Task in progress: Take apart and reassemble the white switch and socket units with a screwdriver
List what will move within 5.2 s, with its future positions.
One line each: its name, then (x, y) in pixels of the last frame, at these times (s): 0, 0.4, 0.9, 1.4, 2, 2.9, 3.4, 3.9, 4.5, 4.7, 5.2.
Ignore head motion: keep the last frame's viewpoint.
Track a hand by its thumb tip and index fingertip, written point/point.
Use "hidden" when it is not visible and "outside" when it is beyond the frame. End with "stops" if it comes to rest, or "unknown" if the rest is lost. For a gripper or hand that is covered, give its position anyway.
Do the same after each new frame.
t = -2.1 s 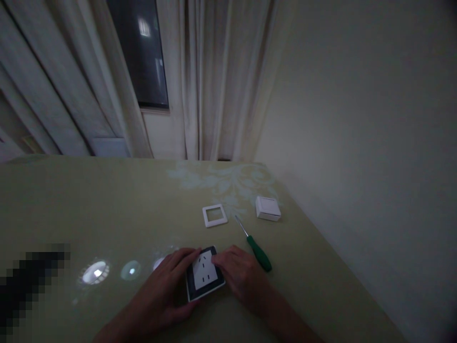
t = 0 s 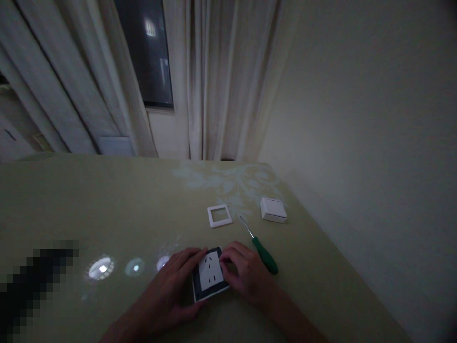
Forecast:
white socket unit: (210, 273) (210, 274) (210, 273) (208, 271) (212, 284) (212, 281) (215, 277) (218, 276) stops
green-handled screwdriver: (260, 247) (260, 247) (260, 247) (251, 236) (270, 227) (260, 248) (255, 254) (250, 251) (255, 258) (257, 257) (258, 250)
left hand: (195, 295)/(207, 252) (195, 294)/(207, 252) (195, 295)/(206, 253) (190, 293)/(204, 251) (192, 308)/(209, 261) (193, 307)/(209, 260) (199, 300)/(213, 260) unknown
right hand: (224, 263)/(220, 265) (225, 264)/(222, 264) (224, 266)/(221, 264) (242, 244)/(240, 242) (270, 230)/(280, 219) (264, 244)/(275, 222) (244, 262)/(251, 229) (241, 245)/(233, 220) (252, 264)/(253, 236) (258, 263)/(259, 238) (270, 252)/(261, 224)

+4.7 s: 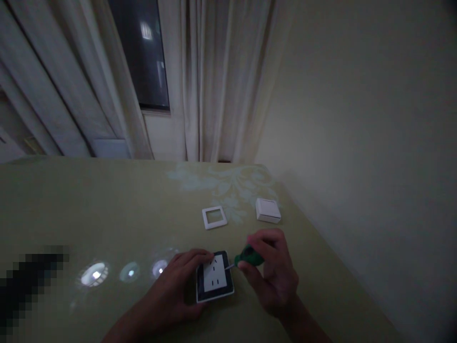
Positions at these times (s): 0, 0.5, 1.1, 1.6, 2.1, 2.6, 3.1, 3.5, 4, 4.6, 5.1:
green-handled screwdriver: (245, 257) (247, 250) (244, 246) (245, 256) (244, 253) (245, 256) (245, 252) (241, 255) (243, 249) (238, 248) (241, 245)
right hand: (248, 263)/(248, 239) (259, 252)/(251, 225) (258, 249)/(251, 227) (252, 258)/(252, 236) (253, 254)/(250, 233) (251, 259)/(248, 237) (251, 256)/(254, 234) (247, 261)/(251, 241) (248, 254)/(254, 235) (246, 255)/(249, 239) (246, 252)/(256, 236)

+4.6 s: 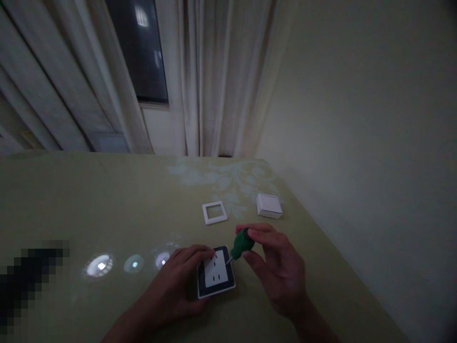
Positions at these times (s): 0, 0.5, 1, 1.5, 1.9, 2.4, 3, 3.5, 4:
white socket unit: (216, 272) (216, 271) (216, 270) (216, 269) (216, 269) (215, 268) (216, 268) (214, 265) (204, 251)
green-handled screwdriver: (240, 246) (243, 243) (243, 243) (241, 246) (241, 246) (240, 243) (246, 240) (273, 228) (254, 228)
left hand: (196, 295)/(214, 255) (197, 293)/(214, 255) (198, 292)/(213, 254) (199, 289)/(213, 252) (200, 290)/(213, 251) (200, 289)/(214, 251) (201, 288)/(214, 252) (198, 286)/(207, 243) (193, 271)/(195, 234)
right hand: (248, 253)/(251, 237) (248, 250)/(259, 234) (248, 248)/(250, 228) (247, 253)/(250, 233) (251, 250)/(248, 231) (247, 250)/(251, 233) (249, 246)/(264, 230) (286, 208)/(279, 200) (246, 220)/(244, 213)

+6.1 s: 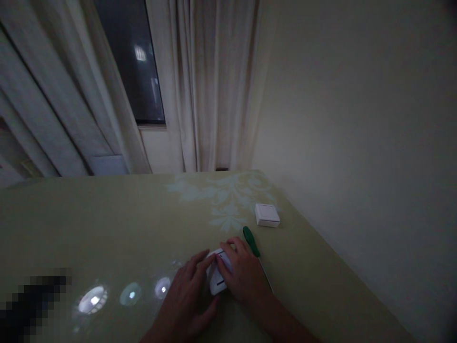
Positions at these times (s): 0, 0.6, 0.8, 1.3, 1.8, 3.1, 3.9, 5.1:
white socket unit: (218, 272) (217, 274) (219, 269) (224, 232) (243, 225) (250, 223) stops
white socket cover frame: (218, 270) (217, 271) (220, 267) (224, 231) (243, 223) (249, 221) stops
green-handled screwdriver: (253, 248) (253, 248) (253, 248) (252, 249) (272, 250) (227, 272) (232, 273) (254, 254)
left hand: (210, 294)/(215, 257) (209, 288)/(213, 251) (218, 281)/(217, 247) (223, 240)/(218, 223) (243, 235)/(238, 216) (236, 284)/(231, 284) (225, 284)/(220, 288) (213, 271)/(208, 290)
right hand: (218, 256)/(216, 247) (263, 217)/(275, 208) (259, 215)/(272, 207) (254, 237)/(256, 221) (288, 261)/(275, 248) (232, 274)/(228, 268) (233, 269)/(224, 273) (254, 253)/(245, 251)

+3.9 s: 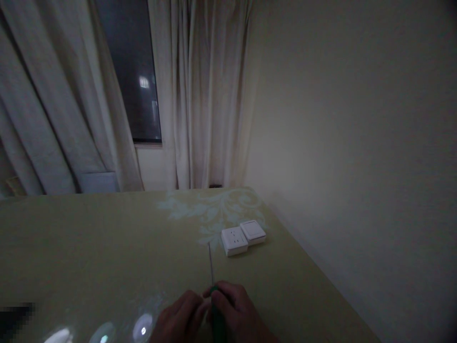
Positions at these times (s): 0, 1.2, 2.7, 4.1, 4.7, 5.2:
white socket unit: (234, 241) (234, 241) (238, 239) (112, 247) stops
white socket cover frame: (234, 238) (234, 238) (238, 237) (112, 244) stops
green-handled screwdriver: (215, 296) (237, 273) (259, 217) (209, 267) (228, 269) (232, 265)
white switch unit: (253, 232) (253, 232) (252, 231) (196, 290) (144, 269) (171, 281)
white switch cover frame: (253, 230) (253, 230) (252, 228) (196, 287) (144, 267) (170, 279)
left hand: (205, 306)/(201, 313) (196, 295)/(189, 317) (237, 257)/(233, 226) (167, 246)/(164, 231) (152, 278)/(143, 258) (169, 296)/(170, 263)
right hand: (214, 289)/(207, 296) (235, 271)/(228, 270) (258, 242)/(254, 220) (201, 322)/(201, 270) (221, 304)/(218, 268) (224, 284)/(223, 254)

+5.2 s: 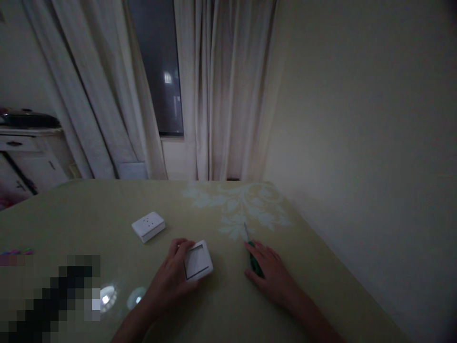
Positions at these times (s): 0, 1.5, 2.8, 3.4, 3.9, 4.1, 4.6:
green-handled screwdriver: (253, 256) (255, 247) (211, 250) (239, 259) (230, 255) (216, 252) (215, 263)
white switch unit: (198, 262) (199, 272) (197, 275) stops
white switch cover frame: (198, 260) (235, 269) stops
left hand: (196, 275)/(197, 246) (199, 296)/(205, 250) (205, 280)/(212, 265) stops
right hand: (246, 273)/(245, 245) (257, 246)/(250, 243) (217, 258)/(209, 262) (234, 265)/(234, 261) (227, 262)/(223, 263) (219, 257)/(218, 264) (227, 260)/(227, 263)

